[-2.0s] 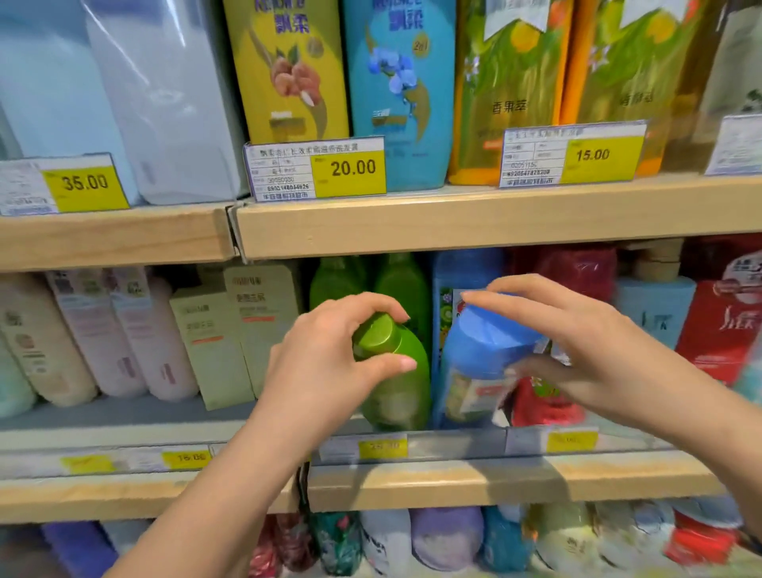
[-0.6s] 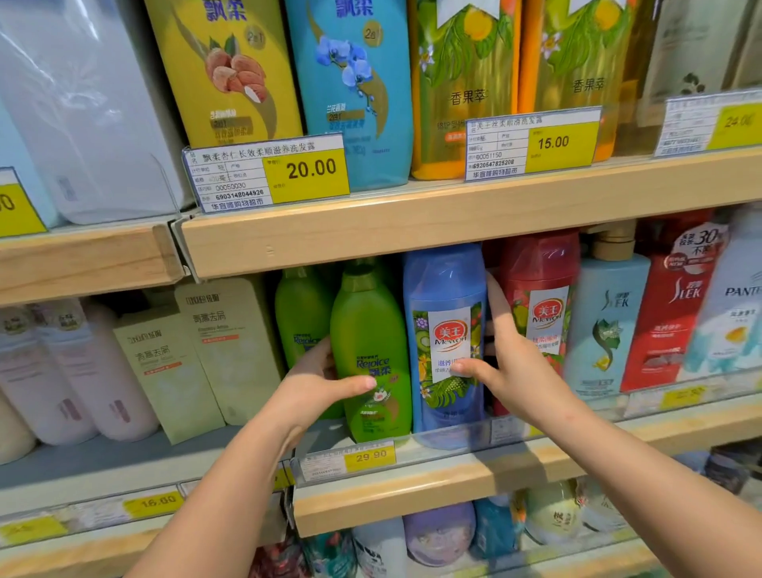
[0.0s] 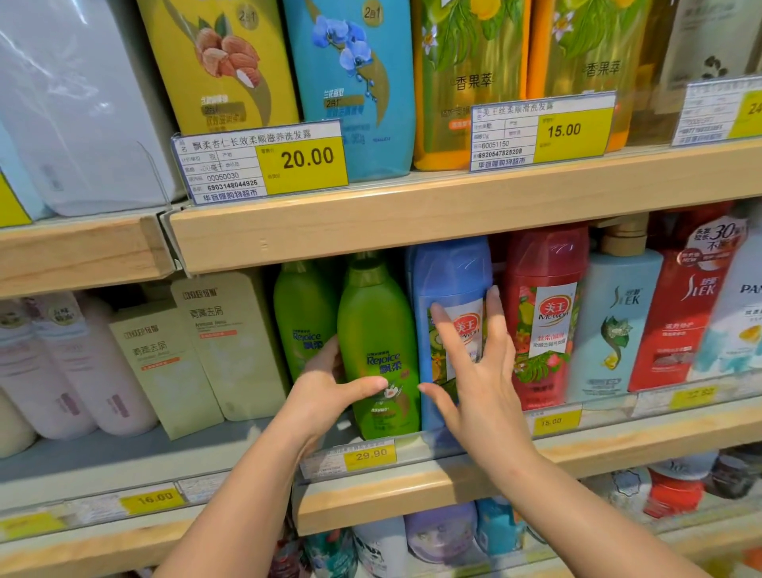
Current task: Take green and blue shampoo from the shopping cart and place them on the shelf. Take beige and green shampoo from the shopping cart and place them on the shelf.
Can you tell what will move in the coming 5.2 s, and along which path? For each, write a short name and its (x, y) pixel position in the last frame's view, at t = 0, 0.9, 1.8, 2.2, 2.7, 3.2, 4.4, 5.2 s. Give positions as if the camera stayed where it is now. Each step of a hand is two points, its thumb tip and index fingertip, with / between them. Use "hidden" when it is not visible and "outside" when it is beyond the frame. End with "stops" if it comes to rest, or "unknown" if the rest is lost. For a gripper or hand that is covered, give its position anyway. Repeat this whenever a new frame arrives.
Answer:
green shampoo bottle: (377, 352) (385, 349) (379, 336) stops
blue shampoo bottle: (452, 340) (462, 333) (451, 321) stops
left hand: (387, 377)/(373, 334) (392, 374)/(379, 336) outside unknown
right hand: (420, 388)/(435, 301) (435, 389)/(437, 317) outside outside unknown

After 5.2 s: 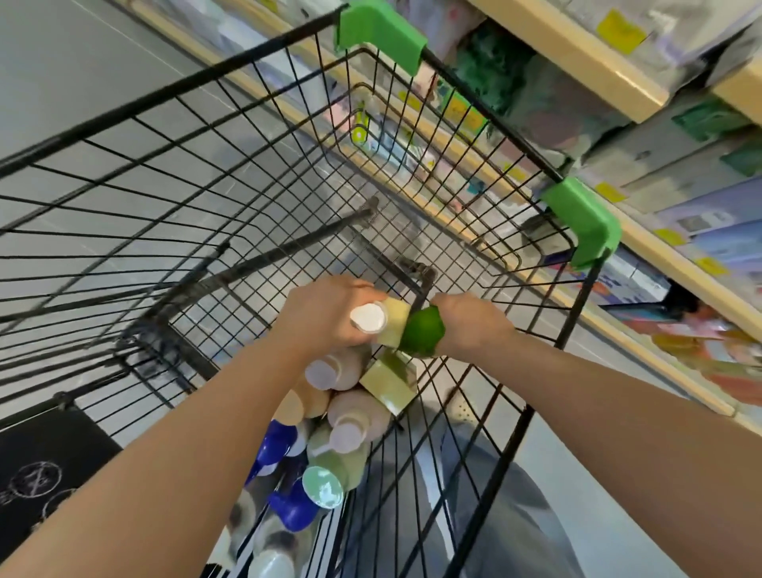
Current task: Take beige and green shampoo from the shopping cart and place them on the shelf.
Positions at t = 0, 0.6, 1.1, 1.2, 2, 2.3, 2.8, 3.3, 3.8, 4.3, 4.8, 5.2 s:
large square beige pump bottle: (383, 324) outside hidden hidden hidden hidden hidden hidden hidden hidden hidden hidden
green shampoo bottle: (421, 333) (760, 297) hidden hidden hidden hidden hidden hidden hidden hidden hidden hidden
left hand: (381, 330)/(391, 283) (715, 260)/(661, 73) unknown
right hand: (431, 339)/(432, 308) outside unknown

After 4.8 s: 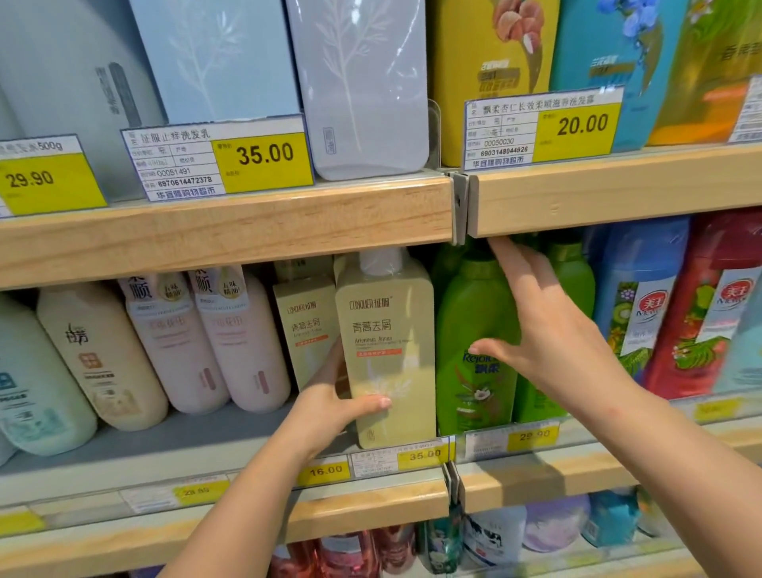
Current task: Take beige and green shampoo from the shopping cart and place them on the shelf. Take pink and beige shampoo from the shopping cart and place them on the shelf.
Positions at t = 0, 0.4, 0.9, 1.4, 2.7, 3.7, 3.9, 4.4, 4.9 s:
left hand: (397, 398)/(372, 341) (392, 401)/(371, 347) (394, 404)/(367, 347) (374, 390)/(335, 328) unknown
right hand: (460, 349)/(471, 232) (473, 351)/(459, 244) (473, 347)/(461, 238) (482, 371)/(494, 298) outside unknown

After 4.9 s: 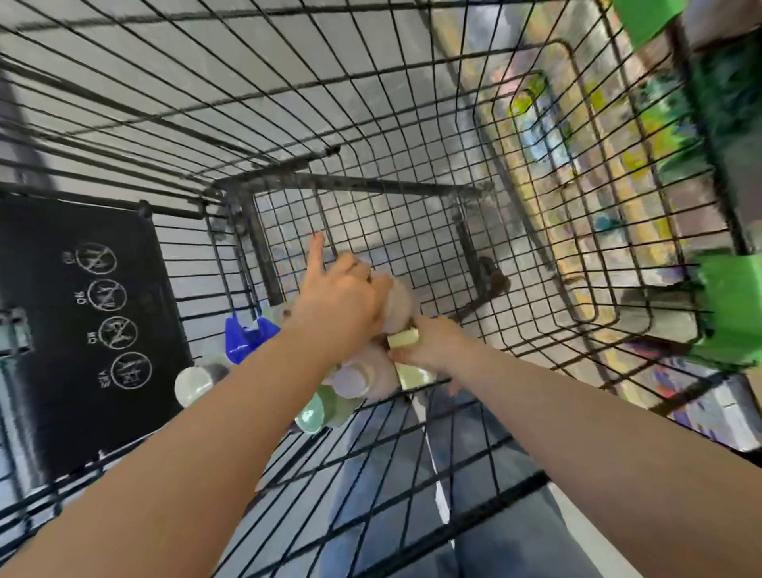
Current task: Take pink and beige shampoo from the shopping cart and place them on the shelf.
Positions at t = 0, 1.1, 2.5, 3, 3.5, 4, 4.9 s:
pink pump bottle: (393, 304) (584, 327) hidden hidden hidden hidden hidden
small boxy beige shampoo bottle: (411, 360) (691, 371) hidden hidden hidden hidden hidden
left hand: (383, 297)/(384, 270) (620, 366)/(600, 275) unknown
right hand: (382, 353)/(399, 326) (737, 431)/outside unknown

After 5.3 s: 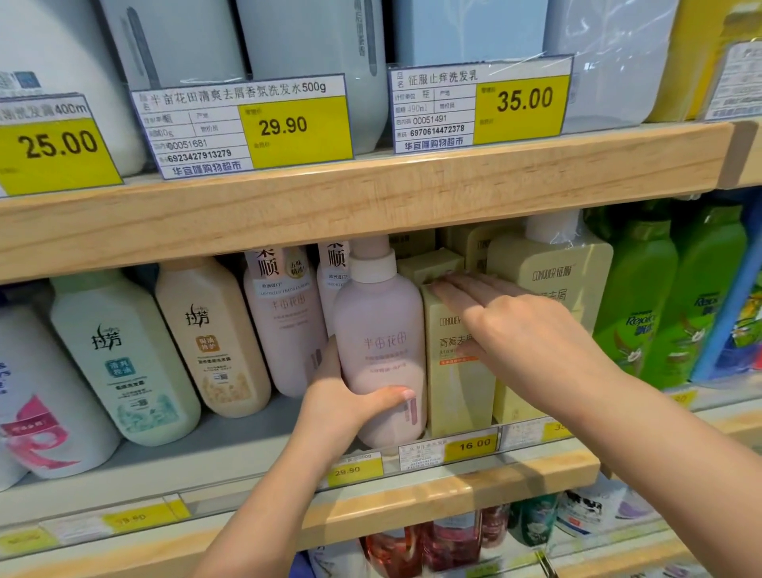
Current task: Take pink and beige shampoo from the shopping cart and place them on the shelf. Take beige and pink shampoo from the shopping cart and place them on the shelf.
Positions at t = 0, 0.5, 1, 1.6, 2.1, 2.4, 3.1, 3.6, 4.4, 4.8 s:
left hand: (413, 384)/(373, 345) (405, 390)/(366, 341) (398, 391)/(369, 346) (361, 480)/(347, 443) outside unknown
right hand: (474, 368)/(448, 300) (475, 366)/(445, 295) (470, 345)/(446, 289) (422, 499)/(398, 456) outside unknown

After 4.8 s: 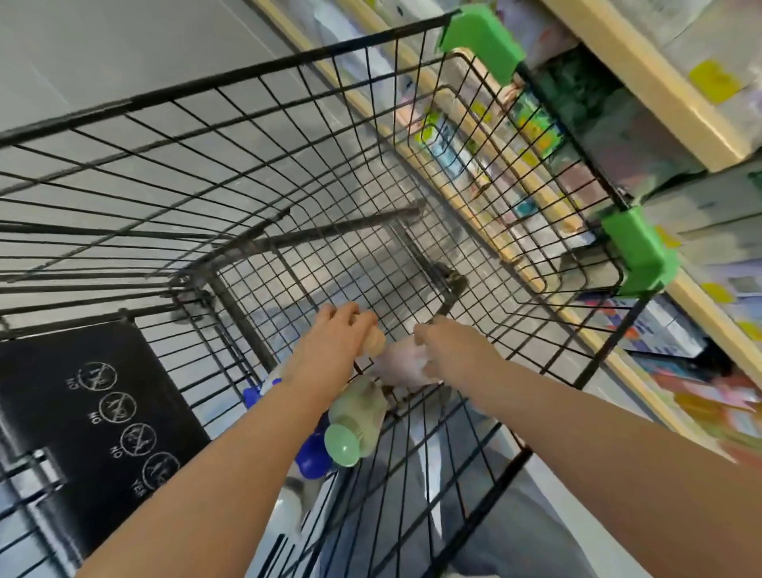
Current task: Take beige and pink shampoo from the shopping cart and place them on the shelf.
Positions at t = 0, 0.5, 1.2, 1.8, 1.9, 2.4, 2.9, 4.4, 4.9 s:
peach-beige capped shampoo bottle: (370, 342) (416, 311) hidden hidden hidden hidden hidden hidden hidden
pink pump bottle: (402, 362) (485, 332) hidden hidden hidden hidden hidden hidden hidden
left hand: (351, 347)/(373, 306) (427, 314)/(426, 261) unknown
right hand: (428, 367)/(416, 338) (532, 345)/(514, 293) unknown

